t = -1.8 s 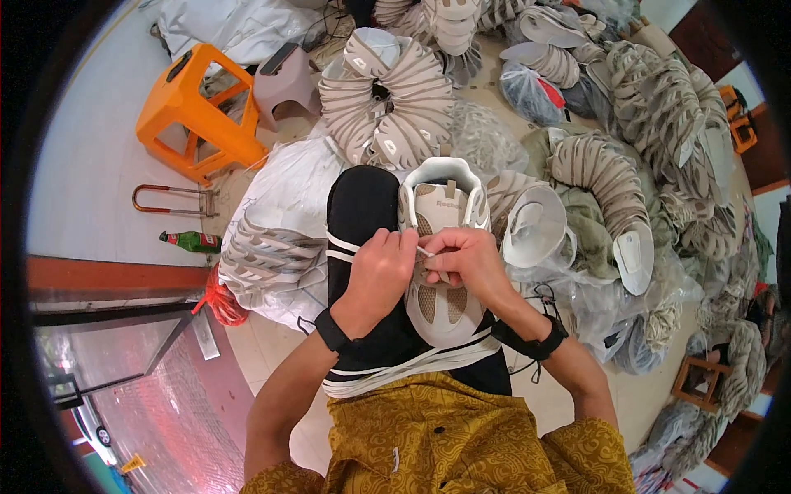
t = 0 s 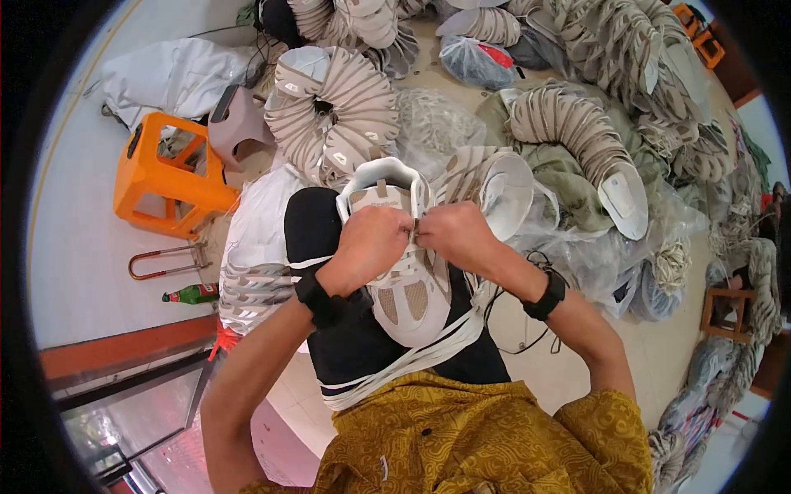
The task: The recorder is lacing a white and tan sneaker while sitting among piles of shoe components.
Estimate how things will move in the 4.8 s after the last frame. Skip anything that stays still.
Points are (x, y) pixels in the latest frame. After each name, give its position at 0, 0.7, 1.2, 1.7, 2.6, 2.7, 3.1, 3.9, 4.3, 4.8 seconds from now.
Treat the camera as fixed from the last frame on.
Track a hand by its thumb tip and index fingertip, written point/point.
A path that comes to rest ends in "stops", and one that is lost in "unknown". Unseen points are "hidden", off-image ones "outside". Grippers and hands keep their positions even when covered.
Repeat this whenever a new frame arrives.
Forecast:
white shoelace: (405, 253) (355, 264) (386, 239) (393, 240) (397, 239) (398, 238) (393, 239) (391, 243) (380, 250) (387, 244)
left hand: (398, 231)/(406, 231) (316, 244)/(331, 244) (156, 264)/(159, 252) (328, 254)/(335, 238) (349, 252)/(348, 249) (344, 252)/(341, 246) (335, 239)/(334, 232) (369, 251)/(367, 240) (349, 259)/(346, 255) (359, 239)/(348, 236)
right hand: (425, 240)/(431, 236) (395, 273)/(378, 252) (661, 108)/(652, 102) (595, 108)/(595, 115) (676, 108)/(674, 117) (683, 118)/(681, 127) (548, 176)/(545, 176) (411, 233)/(407, 220) (393, 242)/(386, 229) (408, 230)/(405, 219)

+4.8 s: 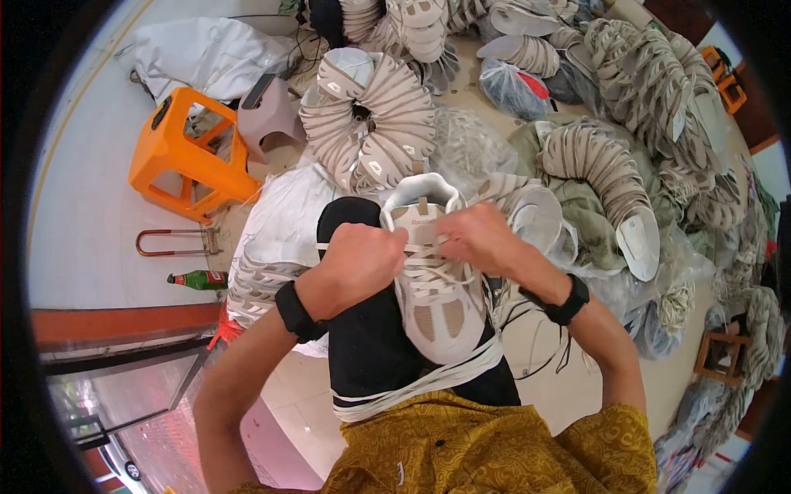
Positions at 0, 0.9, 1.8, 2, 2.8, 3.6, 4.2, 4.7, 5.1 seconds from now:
white shoelace: (426, 263) (427, 257) (426, 268) (425, 272) (427, 270) (470, 233) (435, 258) (428, 274) (433, 262)
left hand: (400, 254)/(389, 250) (320, 240)/(316, 239) (513, 265)/(522, 223) (323, 162)/(358, 180) (405, 268)/(404, 259) (453, 263)/(453, 259) (360, 286)/(373, 274) (106, 246)/(108, 233) (103, 283)/(100, 280)
right hand: (448, 252)/(446, 240) (465, 252)/(466, 244) unknown

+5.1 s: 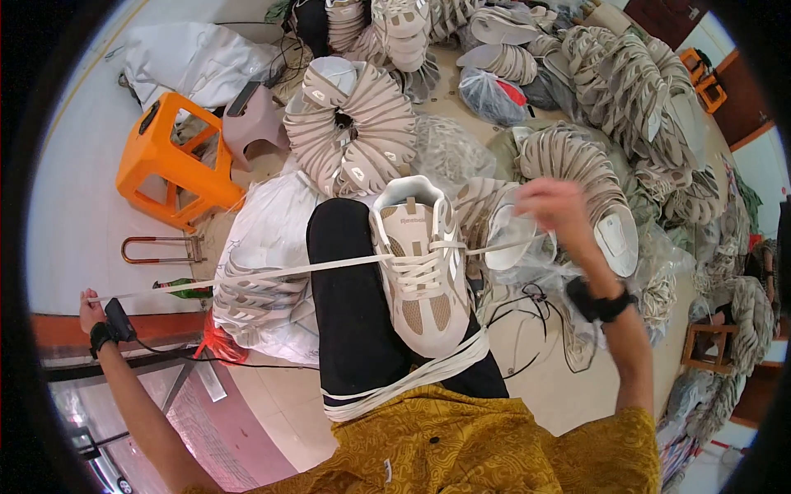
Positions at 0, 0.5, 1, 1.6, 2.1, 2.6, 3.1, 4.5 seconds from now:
left hand: (89, 290)/(87, 286) (379, 231)/(380, 222) (396, 245)/(400, 237) (395, 247)/(396, 243) (398, 249)/(399, 245) (410, 248)/(413, 241) (407, 261)/(415, 249) (396, 245)/(395, 242)
right hand: (534, 207)/(527, 205) (447, 244)/(448, 243) (429, 250)/(434, 245) (429, 246)/(428, 243) (427, 244)/(427, 237) (427, 247)/(428, 235) (430, 236)/(423, 222) (413, 251)/(416, 240)

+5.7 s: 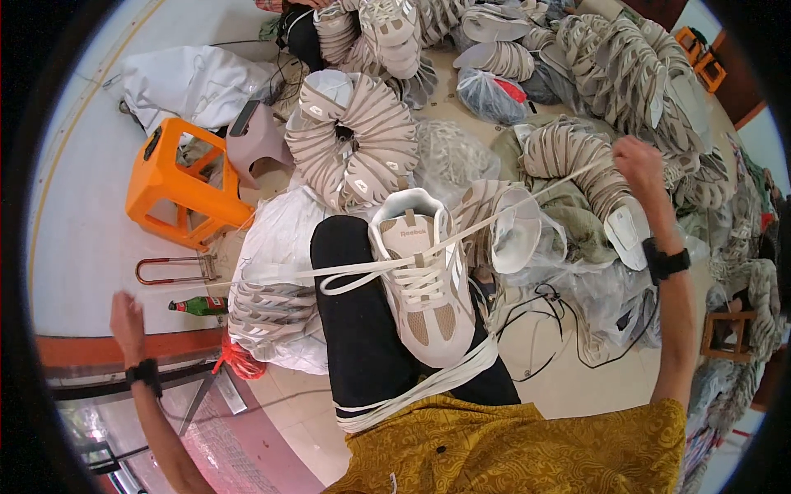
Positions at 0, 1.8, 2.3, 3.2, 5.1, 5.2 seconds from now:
left hand: (134, 304)/(130, 298) (378, 260)/(372, 253) (362, 269)/(360, 268) (132, 297)/(134, 288) (387, 277)/(385, 268) (387, 277)/(385, 269)
right hand: (617, 155)/(622, 154) (447, 236)/(436, 235) (456, 238)/(459, 239) (702, 215)/(697, 207) (449, 262)/(445, 254) (455, 252)/(451, 244)

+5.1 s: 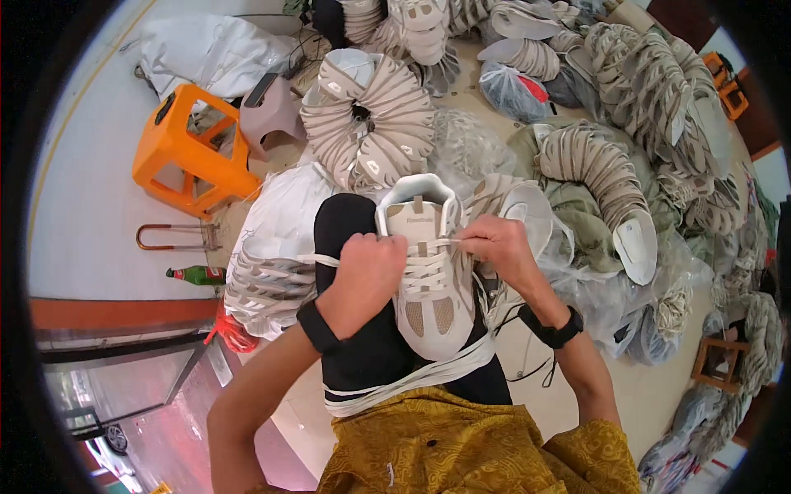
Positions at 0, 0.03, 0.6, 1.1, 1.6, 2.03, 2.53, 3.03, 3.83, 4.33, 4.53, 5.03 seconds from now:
white shoelace: (424, 259) (424, 259) (430, 262) (430, 264) (424, 269) (408, 254) (416, 246) (426, 248) (423, 246) (399, 248) (404, 250) (406, 254)
left hand: (392, 261)/(391, 252) (391, 261)/(390, 252) (417, 240)/(416, 237) (433, 234)/(432, 237) (431, 233)/(428, 237) (342, 248)/(349, 252) (176, 224)/(181, 210) (292, 210)/(300, 200) (170, 241)/(162, 228) (357, 216)/(365, 211) (368, 228)/(367, 226) (385, 240)/(383, 238)
right hand: (457, 253)/(453, 244) (464, 243)/(460, 234) (461, 249)/(468, 248) (451, 246)/(456, 245) (457, 246)/(449, 223) (440, 254)/(438, 231) (647, 161)/(639, 157) (667, 172)/(660, 169) (691, 185)/(685, 180) (415, 260)/(414, 253) (424, 264)/(423, 258) (421, 270)/(423, 261)

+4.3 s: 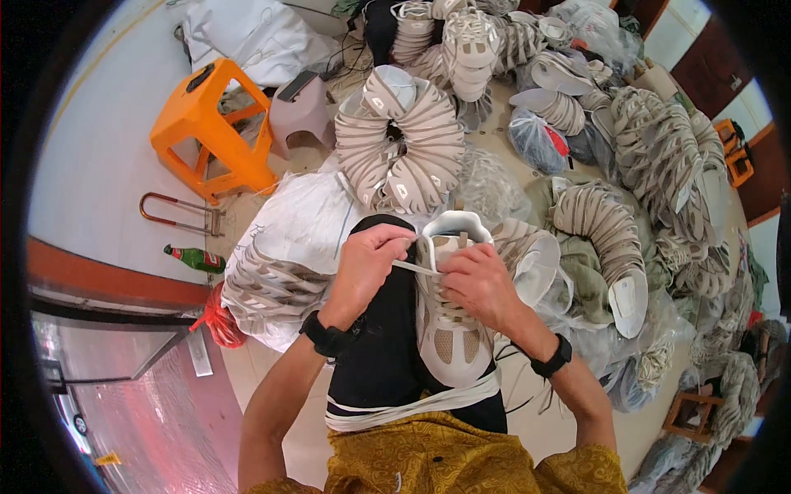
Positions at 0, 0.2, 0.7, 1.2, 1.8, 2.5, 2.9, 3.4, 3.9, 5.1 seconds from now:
white shoelace: (436, 278) (439, 280) (439, 284) (445, 291) (452, 287) (454, 295) (454, 297) (451, 293) (462, 282) (460, 272)
left hand: (402, 240)/(409, 236) (409, 253)/(407, 251) (420, 267)/(419, 265) (424, 276)/(429, 267) (431, 265)/(424, 263) (467, 262)/(464, 263) (466, 262)/(466, 260) (464, 261)/(464, 265) (410, 272)/(414, 274) (299, 178)/(308, 170)
right hand: (448, 291)/(449, 284) (454, 296)/(455, 290) (451, 301)/(455, 293) (464, 305)/(464, 295) (484, 278)/(490, 278) (483, 275)/(487, 275) (486, 269)/(490, 271) (483, 274)/(483, 269) (477, 284)/(476, 260) (529, 243)/(521, 243)

